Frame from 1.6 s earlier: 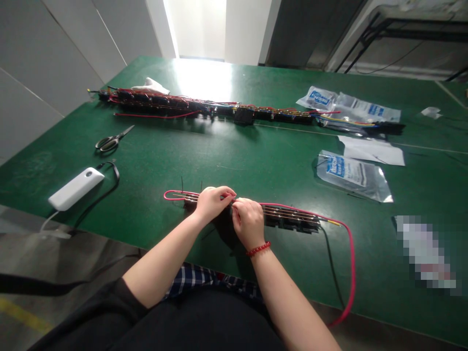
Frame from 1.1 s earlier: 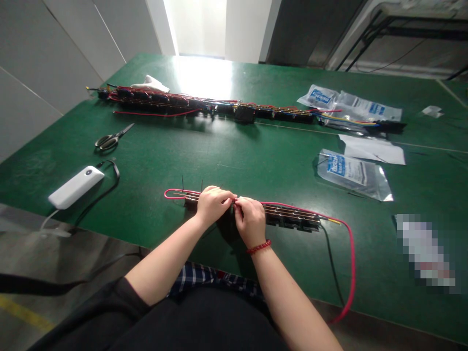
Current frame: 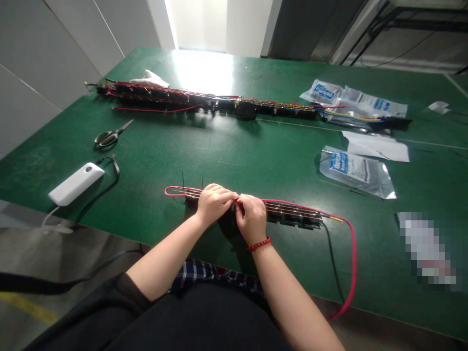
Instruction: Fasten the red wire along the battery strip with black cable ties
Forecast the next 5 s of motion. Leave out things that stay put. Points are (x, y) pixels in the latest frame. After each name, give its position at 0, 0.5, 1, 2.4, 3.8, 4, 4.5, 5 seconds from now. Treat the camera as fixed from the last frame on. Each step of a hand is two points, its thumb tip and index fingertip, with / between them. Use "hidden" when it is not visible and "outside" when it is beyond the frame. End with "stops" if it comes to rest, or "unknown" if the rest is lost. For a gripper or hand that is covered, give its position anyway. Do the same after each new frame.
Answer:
left hand: (233, 196)/(237, 199) (231, 197)/(237, 199) (234, 199)/(238, 199) (235, 196)/(236, 198) (236, 188)/(237, 189) stops
right hand: (237, 203)/(235, 202) (238, 203)/(235, 202) (239, 203)/(235, 200) (240, 202)/(237, 201) (239, 204)/(237, 195) stops

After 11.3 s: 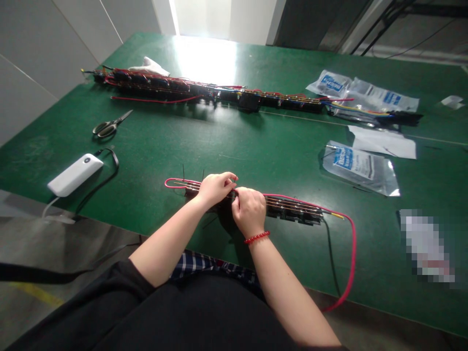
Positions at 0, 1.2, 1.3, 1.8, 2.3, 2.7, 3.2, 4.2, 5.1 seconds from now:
black cable tie: (235, 185) (232, 176) stops
black cable tie: hidden (209, 222) (209, 222) (209, 222) (209, 222) (204, 227) (202, 227) (242, 207) (240, 208)
left hand: (234, 183)/(237, 180) (206, 190)/(209, 186) (203, 192)/(205, 186) (193, 189)/(200, 185) (193, 189)/(200, 185) (194, 189)/(200, 185) (194, 189)/(200, 185) (194, 189)/(200, 185) (206, 192)/(209, 181)
right hand: (236, 198)/(234, 190) (236, 198)/(233, 190) (236, 197)/(233, 189) (232, 197)/(233, 187) (231, 208)/(226, 205) (208, 227)/(205, 227) (204, 225)/(205, 228) (242, 210)/(241, 210) (239, 211)/(240, 213)

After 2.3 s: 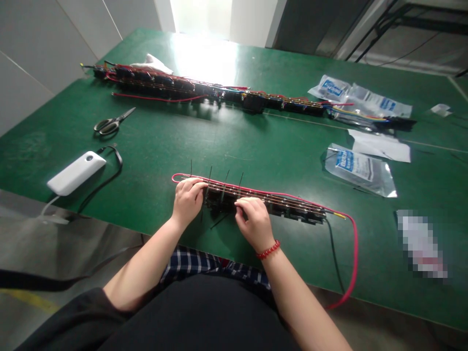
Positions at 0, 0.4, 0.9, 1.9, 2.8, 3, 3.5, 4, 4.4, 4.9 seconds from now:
black cable tie: (218, 222) (213, 228) (210, 227) (251, 208) (248, 209) (248, 207) stops
left hand: (201, 189)/(207, 185) (201, 189)/(207, 185) (201, 189)/(207, 185) (201, 190)/(207, 185) (214, 193)/(216, 181) (216, 191)/(221, 178) (216, 188)/(220, 176) (195, 210)/(208, 195) (208, 215)/(214, 196) (217, 214)/(218, 203)
right hand: (240, 208)/(234, 206) (216, 227)/(213, 228) (212, 225)/(213, 229) (251, 211)/(250, 211) (247, 212)/(248, 214) (247, 210)/(247, 212) stops

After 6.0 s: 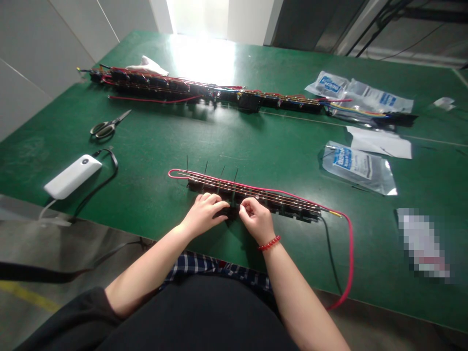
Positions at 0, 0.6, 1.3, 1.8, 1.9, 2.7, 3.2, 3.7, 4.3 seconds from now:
left hand: (225, 216)/(229, 205) (225, 217)/(226, 208) (225, 195)/(228, 190) (233, 193)/(234, 183) (234, 195)/(234, 183) (234, 194)/(232, 181) (234, 194)/(232, 182) (233, 194)/(232, 182) (229, 192)/(227, 180)

